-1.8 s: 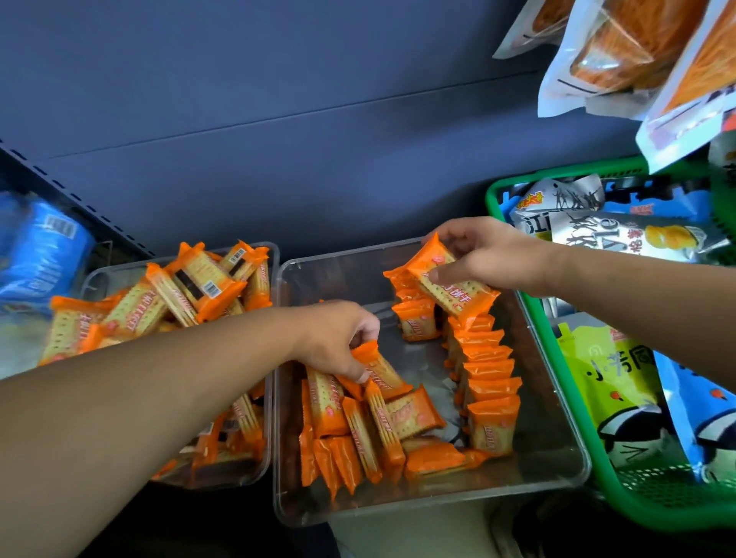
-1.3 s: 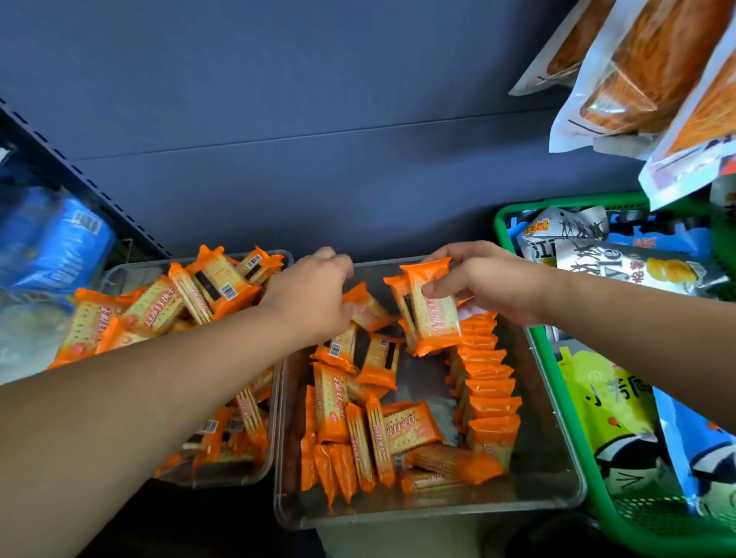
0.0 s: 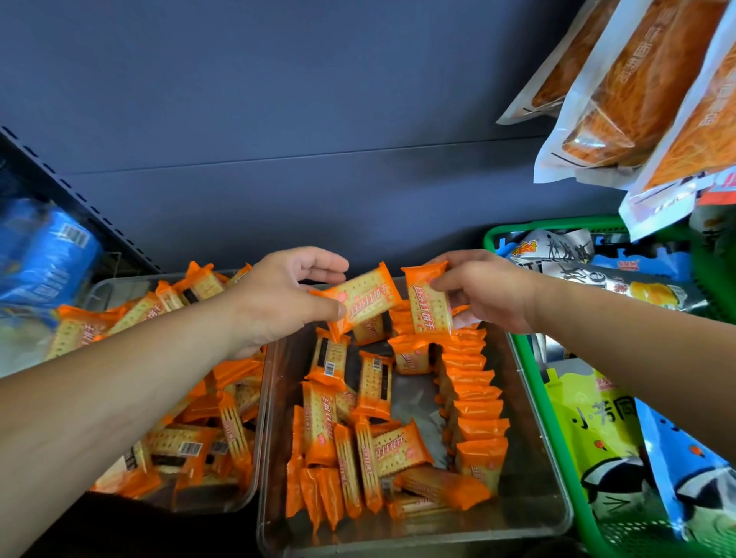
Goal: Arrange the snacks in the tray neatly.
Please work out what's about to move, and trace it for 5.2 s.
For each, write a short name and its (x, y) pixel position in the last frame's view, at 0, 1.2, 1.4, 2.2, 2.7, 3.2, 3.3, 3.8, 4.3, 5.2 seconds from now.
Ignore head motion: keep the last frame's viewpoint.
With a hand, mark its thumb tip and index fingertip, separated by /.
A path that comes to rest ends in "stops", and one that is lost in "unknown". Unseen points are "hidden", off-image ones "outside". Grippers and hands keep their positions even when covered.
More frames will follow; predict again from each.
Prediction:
orange cracker packet: (428, 303) (402, 338) (407, 345) (414, 348) (409, 362) (416, 344) hidden hidden hidden hidden
orange cracker packet: (362, 299) (404, 350) (412, 361) (420, 364) (417, 384) (425, 389) (425, 389) (425, 389) hidden hidden
orange cracker packet: (375, 384) (375, 384) (374, 396) (363, 382) (354, 367) (366, 357) (384, 361) (439, 346) (428, 376) (425, 398)
orange cracker packet: (398, 450) (398, 450) (398, 450) (398, 450) (398, 450) (398, 450) (398, 450) (398, 450) (396, 451) (347, 372)
left hand: (345, 314)/(351, 266) (366, 365)/(369, 348) (376, 370)/(382, 355) (367, 380)/(365, 356) (359, 391)/(363, 363) (360, 359)/(361, 315) (375, 355)/(378, 312) (396, 408)/(389, 380) (395, 466)/(398, 411) (349, 370)/(341, 358)
right hand: (431, 289)/(417, 282) (404, 361)/(395, 323) (409, 374)/(400, 329) (418, 377)/(393, 333) (417, 382)/(380, 338) (404, 359)/(387, 317) (407, 355)/(389, 327) (430, 325)/(434, 311) (428, 365)/(417, 345) (400, 371)/(391, 342)

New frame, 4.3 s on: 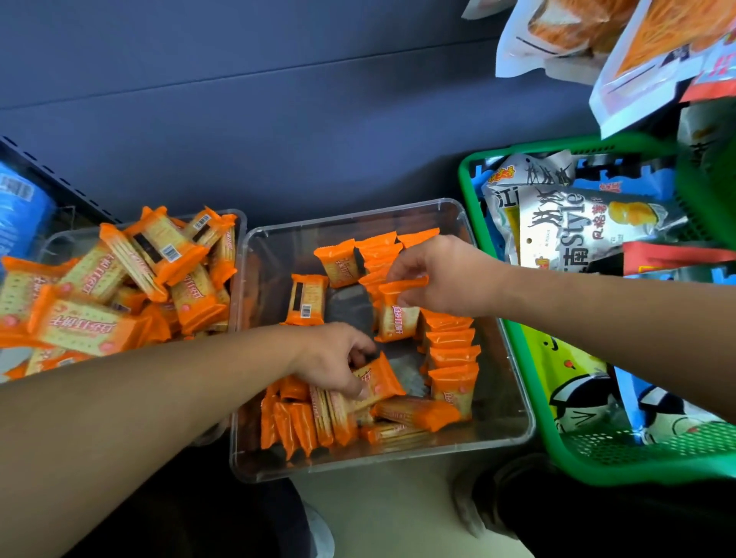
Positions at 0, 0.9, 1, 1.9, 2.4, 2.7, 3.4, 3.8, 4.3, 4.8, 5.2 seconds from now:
orange cracker packet: (399, 308) (399, 332) (399, 332) (399, 332) (399, 332) (399, 332) (399, 332) (399, 332) hidden hidden hidden
orange cracker packet: (373, 383) (306, 303) (314, 300) (311, 270) (320, 270) (322, 269) (437, 280) (431, 301) (394, 336) (406, 364) hidden
orange cracker packet: hidden (335, 314) (292, 325) (387, 257) (375, 262) (382, 259) (424, 233) (443, 251) (390, 313) hidden hidden
orange cracker packet: (416, 413) (416, 413) (416, 413) (416, 413) (416, 413) (416, 413) (416, 413) (389, 402) (322, 364) (370, 344) (412, 350)
orange cracker packet: (393, 433) (393, 433) (393, 433) (393, 433) (393, 433) (393, 433) (393, 433) (393, 433) (393, 433) (393, 433) (401, 416)
left hand: (370, 397)/(376, 348) (310, 302)/(302, 291) (313, 296)/(308, 285) (299, 250)/(307, 257) (308, 257)/(318, 256) (310, 251)/(317, 247) (398, 364)/(372, 361) (397, 430)/(387, 357) (339, 360)/(327, 340) (377, 353)/(354, 338) (392, 394)/(388, 379)
right hand: (398, 298)/(387, 279) (367, 303)/(357, 275) (353, 303)/(340, 268) (389, 256)/(371, 245) (384, 269)/(368, 234) (398, 273)/(381, 230) (420, 256)/(430, 236) (432, 280)/(425, 251) (392, 343)/(378, 305) (406, 352)/(388, 300) (417, 340)/(408, 320)

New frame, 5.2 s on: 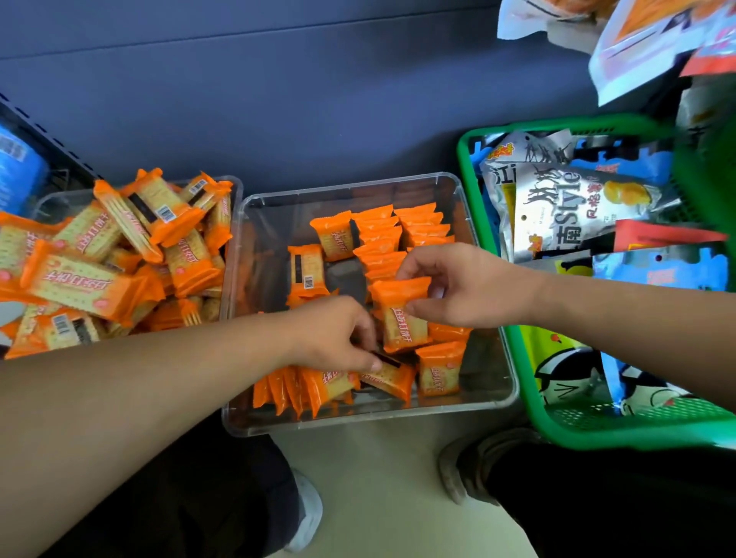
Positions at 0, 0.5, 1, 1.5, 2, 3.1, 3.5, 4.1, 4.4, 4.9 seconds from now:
orange cracker packet: (403, 314) (409, 302) (390, 322) (393, 344) (399, 346) hidden hidden hidden hidden hidden
orange cracker packet: (389, 376) (381, 380) (338, 334) (327, 339) (345, 314) (398, 362) (394, 345) stops
orange cracker packet: (329, 385) (329, 385) (252, 386) (296, 374) (347, 360) (342, 324) (356, 325) (391, 369) (397, 385) (398, 379)
left hand: (382, 362)/(379, 348) (368, 382)/(377, 356) (315, 345)/(323, 329) (313, 312)/(332, 307) (339, 314)/(352, 239) (342, 345)/(335, 319) (361, 358)/(354, 322) (394, 378)/(381, 366) (388, 378)/(371, 357) (392, 368)/(379, 350)
right hand: (408, 309)/(400, 289) (415, 294)/(411, 275) (399, 319)/(392, 302) (394, 343)/(395, 311) (414, 358)/(408, 304) (396, 366)/(399, 330) (384, 323)/(379, 291) (420, 362)/(419, 325) (436, 360)/(439, 337) (437, 359)/(438, 339)

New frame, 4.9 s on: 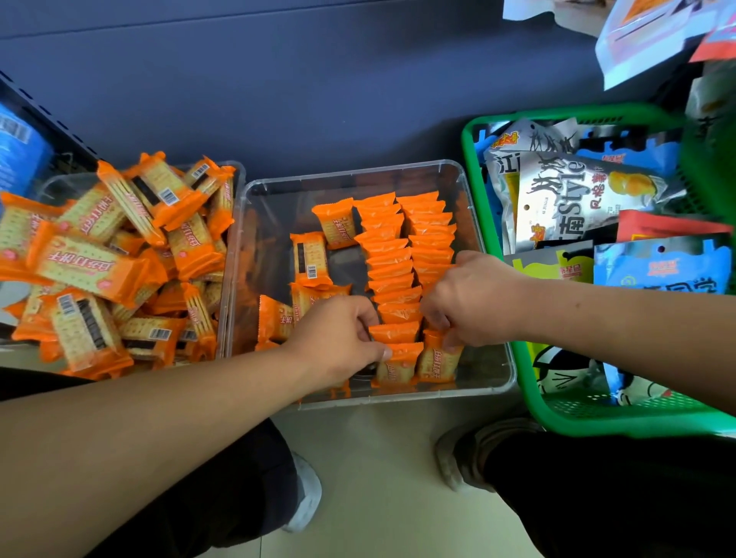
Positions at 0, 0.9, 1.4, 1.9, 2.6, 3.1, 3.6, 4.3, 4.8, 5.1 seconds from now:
orange cracker packet: (311, 259) (307, 249) (288, 226) (252, 224) (323, 204) (355, 192) (340, 196) (362, 159) (379, 147) (382, 140)
orange cracker packet: hidden (286, 244) (286, 244) (286, 244) (286, 244) (298, 235) (273, 199) (336, 175) (355, 163) (357, 163)
orange cracker packet: (336, 223) (336, 223) (341, 236) (339, 240) (337, 244) (336, 246) hidden hidden (333, 218) (330, 213)
left hand: (391, 353)/(378, 336) (324, 244)/(309, 215) (313, 259)/(278, 205) (267, 241)/(264, 209) (301, 233)/(316, 217) (335, 274)/(330, 259) (305, 242)/(250, 178) (326, 208)/(339, 187) (330, 223)/(325, 211) (319, 210)/(312, 205)
right hand: (436, 345)/(438, 326) (371, 210)/(374, 213) (336, 207)/(331, 201) (323, 219)/(324, 214) (334, 191)/(332, 174) (357, 181)/(358, 165) (339, 187)/(337, 167) (349, 178)/(354, 162) (363, 170)/(372, 141) (368, 170)/(374, 146)

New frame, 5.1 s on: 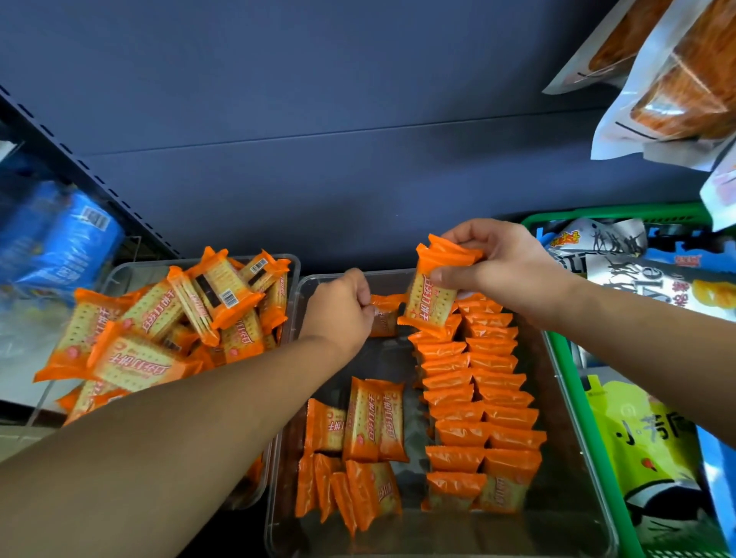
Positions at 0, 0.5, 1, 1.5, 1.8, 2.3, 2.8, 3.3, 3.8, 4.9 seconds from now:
orange cracker packet: (451, 257) (408, 278) (380, 325) (384, 315) (386, 315) (393, 356) (377, 341) (380, 325) (384, 304) (384, 304)
orange cracker packet: (431, 291) (388, 318) (371, 347) (371, 346) (383, 344) (387, 377) (380, 358) (380, 345) (395, 331) (395, 331)
orange cracker packet: (385, 314) (373, 310) (373, 310) (373, 310) (373, 310) (373, 310) (376, 315) (360, 280) (406, 275) (399, 358)
left hand: (370, 304)/(365, 301) (330, 305)/(350, 289) (323, 331)/(336, 326) (352, 363)/(355, 358) (366, 332)/(365, 308) (374, 368)/(379, 346) (365, 345)/(355, 353) (369, 325)/(363, 325) (349, 299)/(364, 278) (387, 352)/(385, 339)
right hand: (429, 278)/(435, 253) (383, 305)/(389, 276) (378, 331)/(371, 291) (386, 330)/(382, 293) (412, 298)/(405, 283) (405, 307)/(386, 285) (389, 308)/(376, 289) (397, 266)/(398, 263) (443, 276)/(441, 246) (439, 293)/(428, 288)

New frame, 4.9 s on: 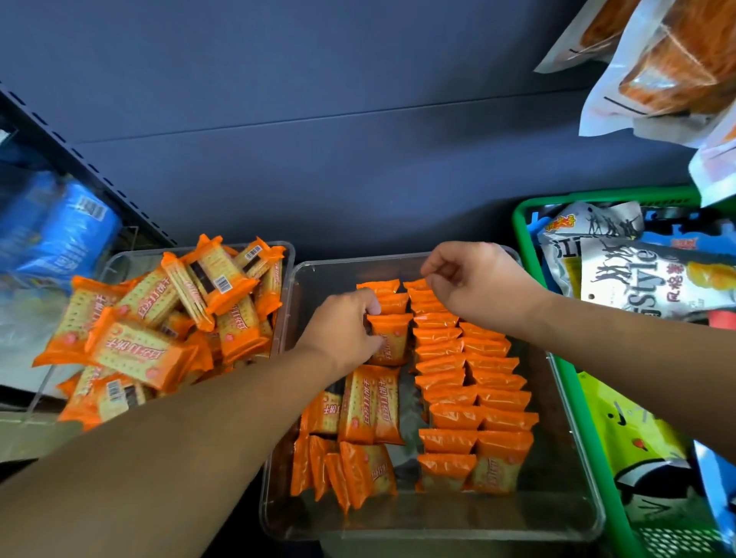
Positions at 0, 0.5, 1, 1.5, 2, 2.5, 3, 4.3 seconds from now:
orange cracker packet: (388, 405) (388, 405) (381, 393) (386, 406) (350, 294) (380, 326) (396, 330) (382, 323)
orange cracker packet: (359, 405) (359, 405) (365, 375) (366, 407) (369, 261) (357, 291) (376, 327) (381, 280)
orange cracker packet: (323, 413) (323, 413) (323, 413) (323, 413) (323, 413) (323, 413) (323, 413) (385, 269)
left hand: (382, 337)/(380, 324) (384, 335)/(368, 336) (384, 392)/(383, 365) (383, 423)/(378, 387) (363, 325)/(341, 280) (357, 333)/(355, 309) (357, 382)/(371, 360) (380, 344)/(377, 302)
right hand: (432, 277)/(421, 272) (425, 290)/(414, 285) (401, 322)/(404, 324) (410, 322)/(423, 335) (389, 312)/(365, 287) (402, 312)/(384, 264) (402, 306)/(388, 289) (370, 297)/(360, 271)

